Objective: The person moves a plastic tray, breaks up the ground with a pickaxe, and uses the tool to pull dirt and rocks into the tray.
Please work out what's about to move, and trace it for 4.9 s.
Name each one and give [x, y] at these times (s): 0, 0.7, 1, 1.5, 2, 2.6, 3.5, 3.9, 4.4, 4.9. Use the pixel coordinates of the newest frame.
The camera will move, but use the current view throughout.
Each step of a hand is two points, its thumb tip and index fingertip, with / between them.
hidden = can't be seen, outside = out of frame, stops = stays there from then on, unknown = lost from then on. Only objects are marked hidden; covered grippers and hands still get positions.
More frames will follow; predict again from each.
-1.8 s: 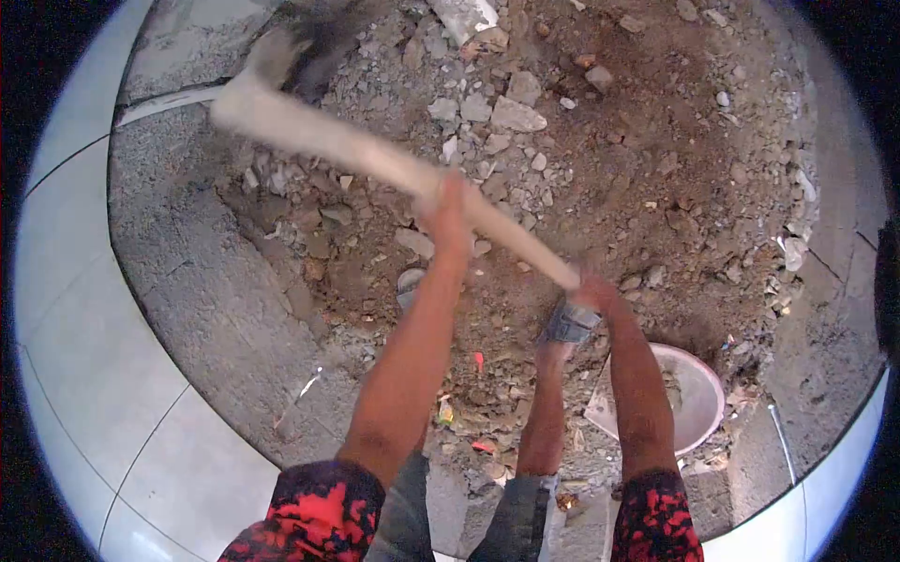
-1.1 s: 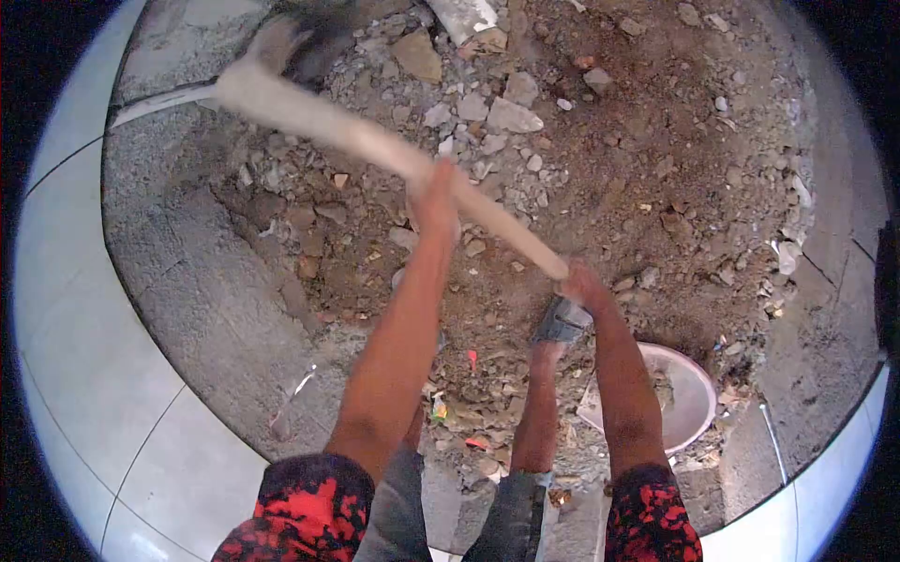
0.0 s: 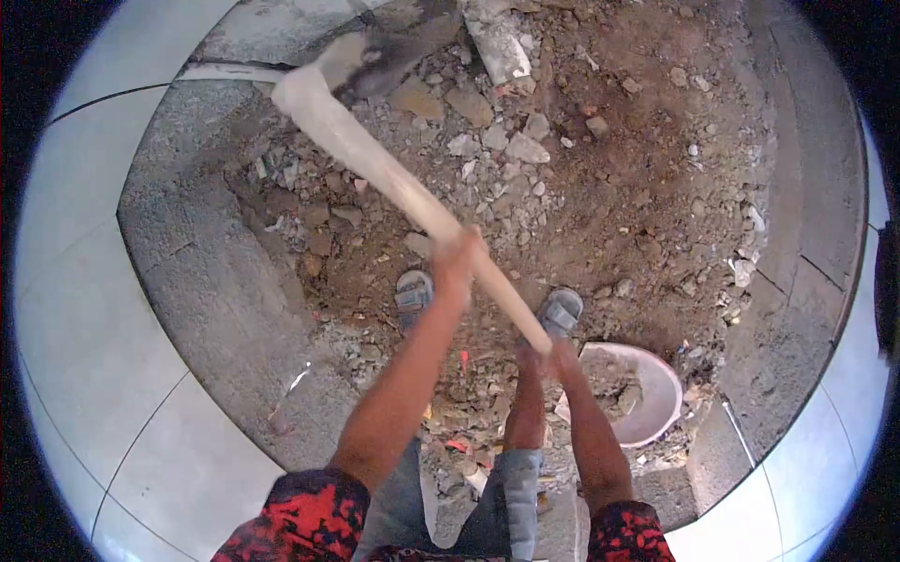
wooden-handled hoe (pickaxe): [398, 184] [497, 264] [438, 250] [444, 352] [429, 293] [546, 406] [555, 523] [587, 483] [587, 455] [596, 487]
left hand: [474, 233]/[470, 235] [547, 344]/[543, 346] [494, 315]/[491, 314] [496, 383]/[500, 392] [466, 297]/[478, 314] [580, 444]/[580, 443] [551, 503]/[556, 499] [569, 492]/[577, 490] [581, 532]/[584, 494] [585, 541]/[592, 507]
right hand: [537, 358]/[543, 342] [548, 494]/[563, 470] [539, 463]/[552, 437] [545, 536]/[566, 509] [544, 444]/[555, 425] [605, 548]/[614, 525] outside [602, 485]/[610, 479] [655, 430]/[670, 423] [647, 435]/[656, 430]

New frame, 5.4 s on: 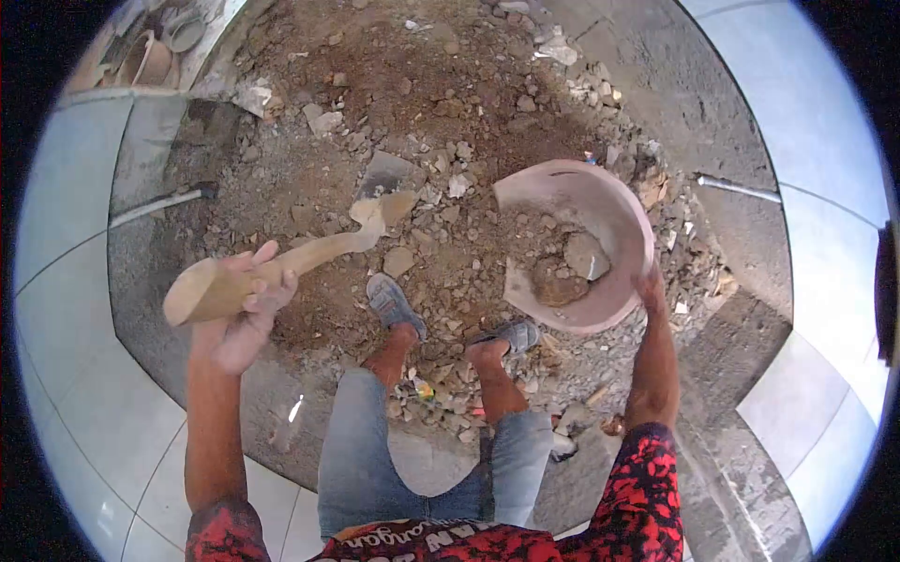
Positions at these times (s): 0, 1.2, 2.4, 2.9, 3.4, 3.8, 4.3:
wooden-handled hoe (pickaxe): [307, 256] [359, 251] [488, 48] [480, 24] [546, 108] outside [490, 108]
broken pink plastic tray: [574, 246] [493, 266] stops
left hand: [232, 259]/[267, 245] [456, 418]/[426, 377] [543, 224]/[526, 214] [556, 248]/[536, 241] [574, 328]/[549, 308] [513, 152]/[496, 150] [563, 314]/[545, 303]
right hand: [636, 273]/[640, 261] [377, 287]/[394, 270] [485, 63]/[500, 58] [468, 62]/[484, 45] [543, 150]/[554, 144] [427, 3]/outside [501, 160]/[511, 143]

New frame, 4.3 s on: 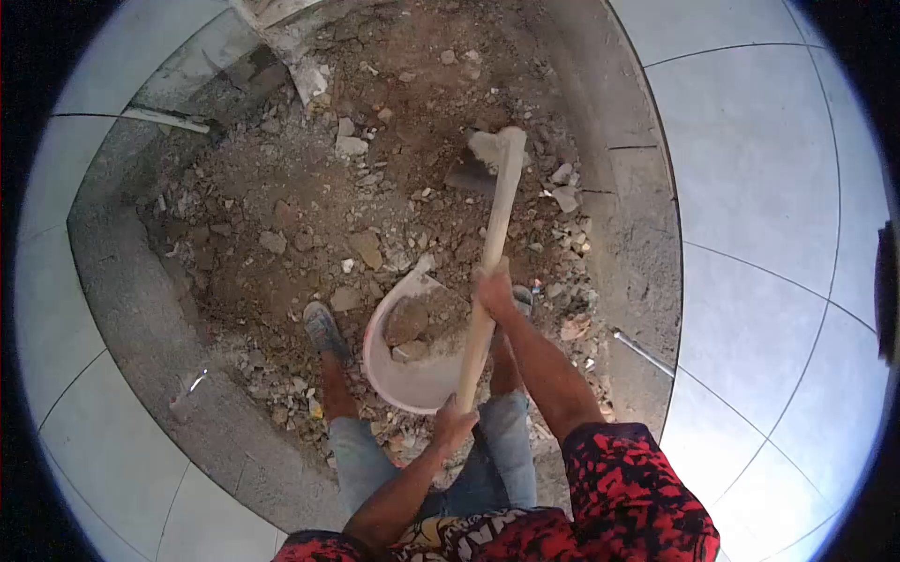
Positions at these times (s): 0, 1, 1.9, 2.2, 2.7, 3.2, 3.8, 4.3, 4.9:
wooden-handled hoe (pickaxe): [495, 239] [513, 287] [488, 348] [497, 315] [558, 196] [529, 175] [501, 249] [562, 210] [534, 258]
left hand: [479, 413]/[466, 399] [463, 450]/[449, 432] [433, 500]/[426, 481] [406, 488]/[394, 468] [548, 354]/[532, 337] [537, 355]/[527, 351] [495, 427]/[486, 420] [533, 355]/[525, 344] [486, 432]/[478, 414]
right hand: [478, 277]/[492, 266] [494, 322]/[503, 316] [470, 366]/[466, 365] [464, 349]/[464, 350] [551, 214]/[570, 199] [534, 216]/[550, 191] [495, 284]/[517, 264] [545, 219]/[547, 223] [510, 290]/[527, 277]

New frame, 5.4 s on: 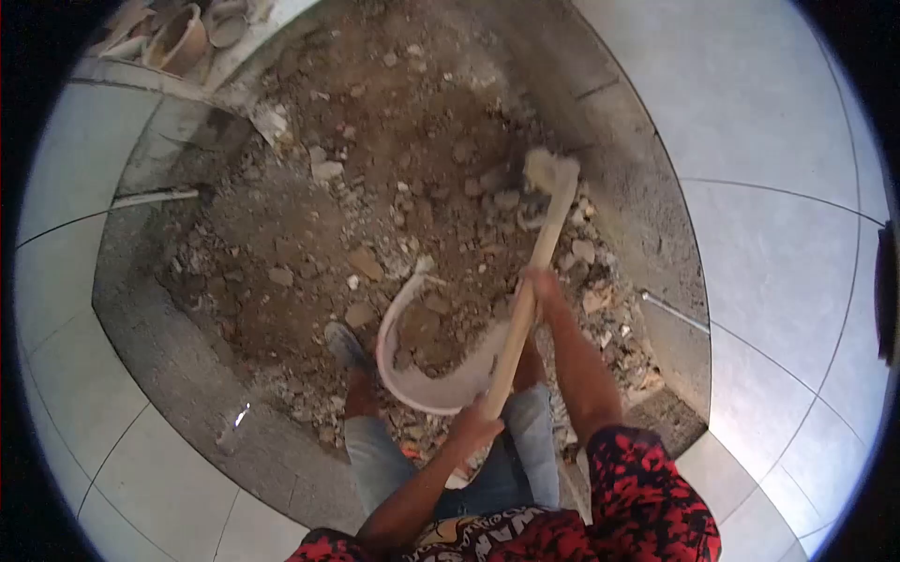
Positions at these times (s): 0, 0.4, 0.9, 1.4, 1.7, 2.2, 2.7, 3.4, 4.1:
wooden-handled hoe (pickaxe): [540, 260] [503, 339] [476, 167] [493, 97] [494, 121] [479, 77] [446, 61] [465, 131] [482, 119]
left hand: [502, 421]/[483, 395] [434, 498]/[425, 474] [488, 364]/[471, 351] [570, 237]/[560, 236] [548, 303]/[535, 296] [537, 186]/[531, 183] [496, 177]/[488, 177] [502, 303]/[495, 297] [551, 266]/[544, 265]
right hand: [527, 265]/[525, 272] [489, 348]/[487, 351] [460, 201]/[471, 183] [488, 108]/[498, 93] [492, 166]/[504, 143] [467, 80]/[481, 70] [436, 70]/[456, 59] [467, 174]/[477, 159] [482, 144]/[498, 120]

